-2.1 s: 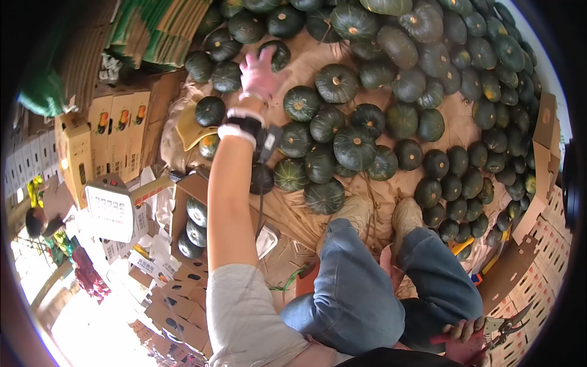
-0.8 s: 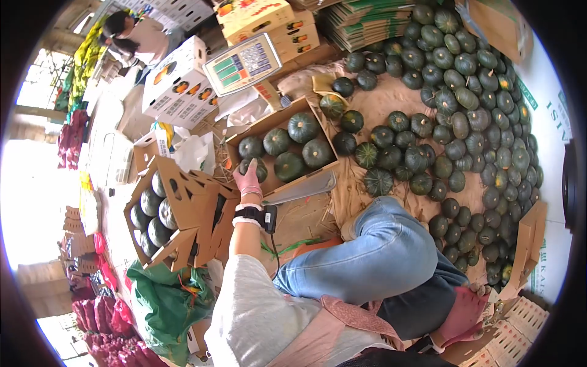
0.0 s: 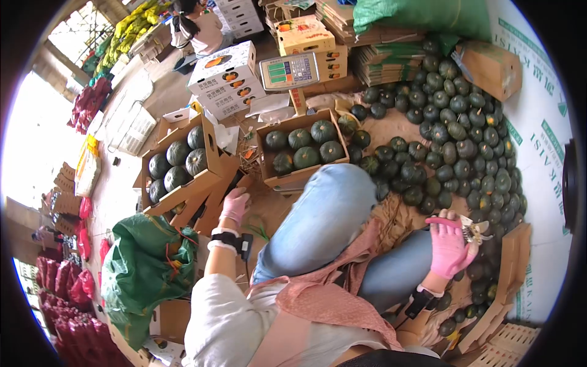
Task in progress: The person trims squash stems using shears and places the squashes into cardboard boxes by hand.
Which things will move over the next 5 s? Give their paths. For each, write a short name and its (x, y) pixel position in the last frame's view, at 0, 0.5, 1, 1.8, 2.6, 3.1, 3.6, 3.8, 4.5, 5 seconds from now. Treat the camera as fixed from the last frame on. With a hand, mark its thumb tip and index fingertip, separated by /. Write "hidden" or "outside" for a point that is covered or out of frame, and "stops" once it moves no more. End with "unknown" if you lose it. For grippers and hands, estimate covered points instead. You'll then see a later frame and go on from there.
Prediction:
pruning shears with pink handles: (470, 229) (451, 203) (374, 156) (383, 128) (213, 115) (505, 243) outside outside outside (500, 323)
cardboard box of squashes: (302, 149) (302, 149) (304, 151) (312, 115) (167, 155) hidden hidden hidden (195, 132) (195, 132)
open brown cardboard box: hidden hidden hidden hidden hidden outside outside outside (428, 365) (495, 253)
dark green squash: (283, 163) (283, 163) (283, 163) (273, 132) (149, 186) hidden hidden hidden hidden hidden
left hand: (248, 193)/(247, 188) (236, 166)/(237, 160) (268, 170)/(264, 169) (255, 144)/(248, 129) (133, 206)/(132, 200) (267, 126)/(263, 109) (371, 156)/(386, 149) (378, 161)/(393, 158) (345, 159)/(362, 147) (347, 164)/(363, 142)
right hand: (476, 243)/(454, 212) (460, 213)/(437, 194) (359, 160)/(364, 167) (371, 131)/(366, 136) (203, 122)/(215, 139) (496, 235)/(486, 231) outside outside outside (499, 314)/(497, 311)

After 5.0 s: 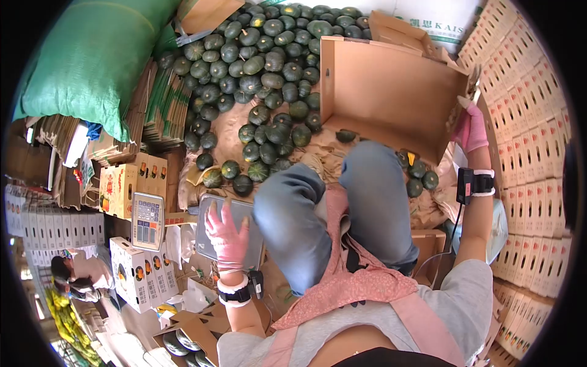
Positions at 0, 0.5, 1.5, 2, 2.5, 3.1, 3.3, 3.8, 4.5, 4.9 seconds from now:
pruning shears with pink handles: (469, 95) (401, 100) (399, 78) (344, 79) (338, 81) (344, 83) (358, 70) (366, 101) (388, 96) (395, 94)
open brown cardboard box: (393, 96) (357, 110) stops
dark green squash: hidden (296, 75) (305, 73) (306, 72) (310, 76) (312, 77) (339, 83) (350, 110) stops
dark green squash: hidden hidden hidden (278, 81) (278, 81) (278, 81) (278, 81) (278, 81) (286, 83) (339, 127)
left hand: (244, 221)/(226, 201) (248, 131)/(245, 113) (308, 82)/(304, 69) (287, 71)/(308, 70) (289, 77)/(306, 75) (300, 71)/(310, 75) (336, 83)/(332, 75) (273, 82)/(260, 84) (277, 77)/(294, 72) (338, 125)/(347, 118)
right hand: (459, 94)/(453, 94) (394, 100)/(392, 106) (396, 82)/(389, 83) (349, 90)/(353, 75) (347, 93)/(350, 77) (344, 88)/(349, 86) (349, 80)/(345, 80) (355, 105)/(362, 106) (377, 101)/(382, 99) (384, 98)/(389, 96)

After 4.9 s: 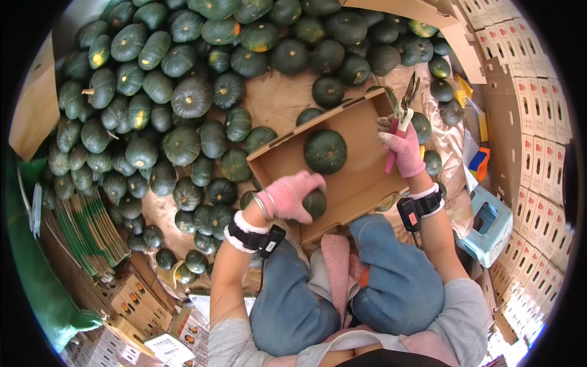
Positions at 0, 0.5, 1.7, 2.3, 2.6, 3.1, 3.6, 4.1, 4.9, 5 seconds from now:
pruning shears with pink handles: (403, 117) (401, 68) (429, 85) (388, 156) (391, 161) (367, 70) (291, 120) (262, 159) (239, 137) (241, 139)
dark green squash: hidden hidden (384, 103) (367, 180) (369, 179) (341, 79) (256, 109) stops
green squash with a yellow patch: (182, 145) (182, 145) (182, 145) (182, 145) (182, 145) (187, 141) (181, 160) (219, 164) (199, 158) (200, 159)
left hand: (310, 217)/(320, 189) (289, 187)/(296, 172) (260, 153)/(255, 143) (274, 165)/(269, 151) (270, 162)/(262, 147) (179, 140)/(166, 146) (159, 173)/(178, 149) (187, 184)/(219, 145) (182, 182)/(202, 142) (183, 184)/(205, 143)
right hand: (383, 134)/(388, 116) (420, 81)/(419, 67) (410, 108)/(397, 85) (378, 181)/(379, 160) (379, 180)/(375, 157) (347, 90)/(357, 57) (299, 141)/(294, 101) (268, 195)/(271, 140) (259, 170)/(271, 130) (260, 173)/(271, 131)

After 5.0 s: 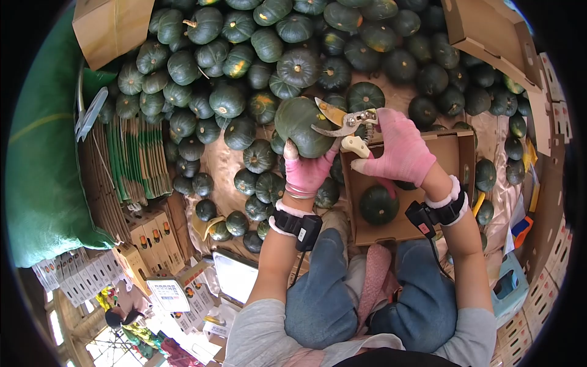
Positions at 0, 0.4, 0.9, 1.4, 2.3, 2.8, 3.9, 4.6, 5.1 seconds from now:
pruning shears with pink handles: (354, 123) (356, 130) (347, 157) (351, 150) (419, 127) (453, 141) (490, 156) (489, 147) (482, 143)
green squash with a yellow patch: (305, 126) (306, 141) (300, 162) (298, 157) (377, 167) (398, 174) (434, 198) stops
left hand: (283, 142)/(311, 113) (285, 158)/(311, 125) (292, 154)/(300, 129) (281, 171)/(289, 125) (375, 206)/(357, 131) (403, 199)/(397, 150) (358, 141)/(354, 129) (243, 76)/(214, 72) (197, 55)/(166, 62)
right hand: (362, 161)/(382, 127) (371, 162)/(387, 123) (358, 198)/(370, 152) (365, 189)/(380, 150) (401, 155)/(396, 144) (437, 166)/(431, 141) (495, 156)/(478, 142) (484, 154)/(471, 144) (474, 153)/(474, 139)

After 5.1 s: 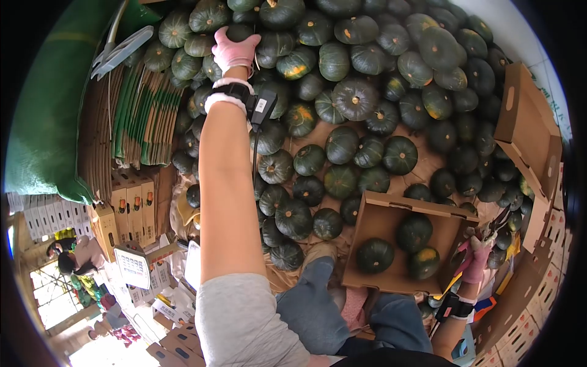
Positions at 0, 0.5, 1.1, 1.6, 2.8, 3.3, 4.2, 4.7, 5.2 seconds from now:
pruning shears with pink handles: (484, 234) (484, 239) (487, 242) (488, 244) (427, 250) (457, 248) (461, 250) (463, 250) (462, 256)
dark green squash: (238, 39) (267, 87) hidden hidden (308, 139) stops
green squash with orange streaks: (356, 29) (356, 29) (360, 29) (377, 79) (377, 220) (411, 232) stops
dark green ribbed squash: (382, 117) (382, 117) (382, 117) (382, 117) (382, 117) (382, 117) (382, 117) (382, 116) (401, 122)
left hand: (261, 38)/(223, 29) (268, 89)/(258, 73) (360, 44)/(370, 18) (346, 82)/(386, 78) (376, 230)/(383, 192) (403, 238)/(412, 223) (355, 156)/(359, 140) (388, 129)/(392, 107) (395, 123)/(400, 105)
right hand: (475, 240)/(479, 227) (474, 243)/(476, 227) (474, 249)/(480, 233) (474, 251)/(475, 237) (418, 266)/(414, 235) (449, 259)/(443, 237) (456, 263)/(447, 245) (456, 263)/(449, 245) (454, 272)/(449, 248)

